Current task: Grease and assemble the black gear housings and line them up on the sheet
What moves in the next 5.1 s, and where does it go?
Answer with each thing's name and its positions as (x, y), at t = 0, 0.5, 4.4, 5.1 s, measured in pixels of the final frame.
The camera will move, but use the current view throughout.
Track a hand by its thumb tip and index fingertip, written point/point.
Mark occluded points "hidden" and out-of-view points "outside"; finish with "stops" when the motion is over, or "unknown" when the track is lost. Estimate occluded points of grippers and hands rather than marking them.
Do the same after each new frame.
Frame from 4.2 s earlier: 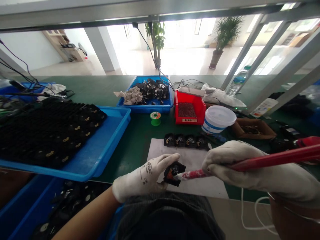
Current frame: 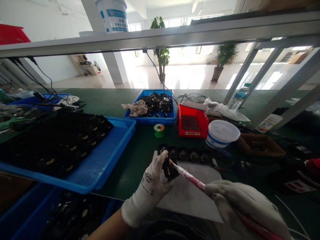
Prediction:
red-handled grease brush: (222, 202) hidden (262, 140) (218, 192)
black gear housing: (170, 169) (175, 178) (208, 173) (208, 173)
black gear housing: hidden hidden (168, 173) (168, 163)
left hand: (171, 178)/(166, 153) (173, 196)/(172, 155) (168, 180)/(163, 158) (171, 170)/(163, 148)

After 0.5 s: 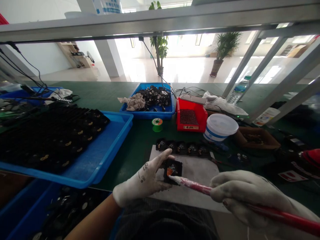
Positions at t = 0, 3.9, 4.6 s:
red-handled grease brush: hidden (260, 133) (216, 185)
black gear housing: (173, 171) (206, 165) (206, 165)
black gear housing: hidden (166, 166) (166, 157)
left hand: (171, 188)/(170, 149) (166, 173)/(161, 152) (169, 163)/(161, 142)

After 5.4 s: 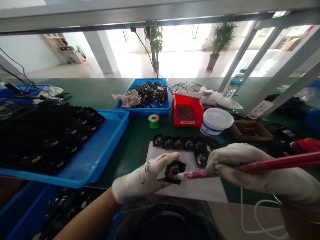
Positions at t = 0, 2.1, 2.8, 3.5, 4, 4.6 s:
red-handled grease brush: (250, 167) (279, 111) (256, 122) (233, 177) (200, 192) (234, 194)
black gear housing: (175, 172) (189, 157) stops
black gear housing: hidden hidden (154, 163) (161, 159) (162, 160) (164, 178)
right hand: (212, 170)/(212, 180) (250, 105)/(252, 113) (248, 113)/(241, 118) (226, 165)/(219, 167) (199, 191)/(191, 191) (202, 194)/(200, 197)

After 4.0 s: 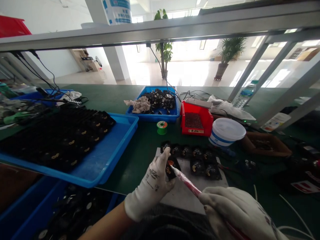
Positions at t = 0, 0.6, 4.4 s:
red-handled grease brush: (213, 205) (251, 213) (209, 200)
black gear housing: (173, 168) (176, 186) (185, 166)
left hand: (172, 176)/(169, 149) (171, 198)/(184, 166) (166, 177)/(165, 148)
right hand: (211, 204)/(203, 204) (215, 208)/(212, 212) (204, 192)/(197, 195)

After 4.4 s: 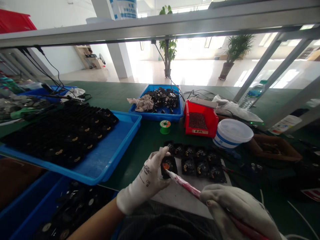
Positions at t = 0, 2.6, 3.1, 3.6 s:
red-handled grease brush: (218, 207) (274, 130) (266, 149) (253, 179)
black gear housing: (169, 167) (174, 164) stops
black gear housing: hidden hidden (147, 166) (151, 175)
right hand: (212, 197)/(205, 200) (257, 122)/(254, 129) unknown

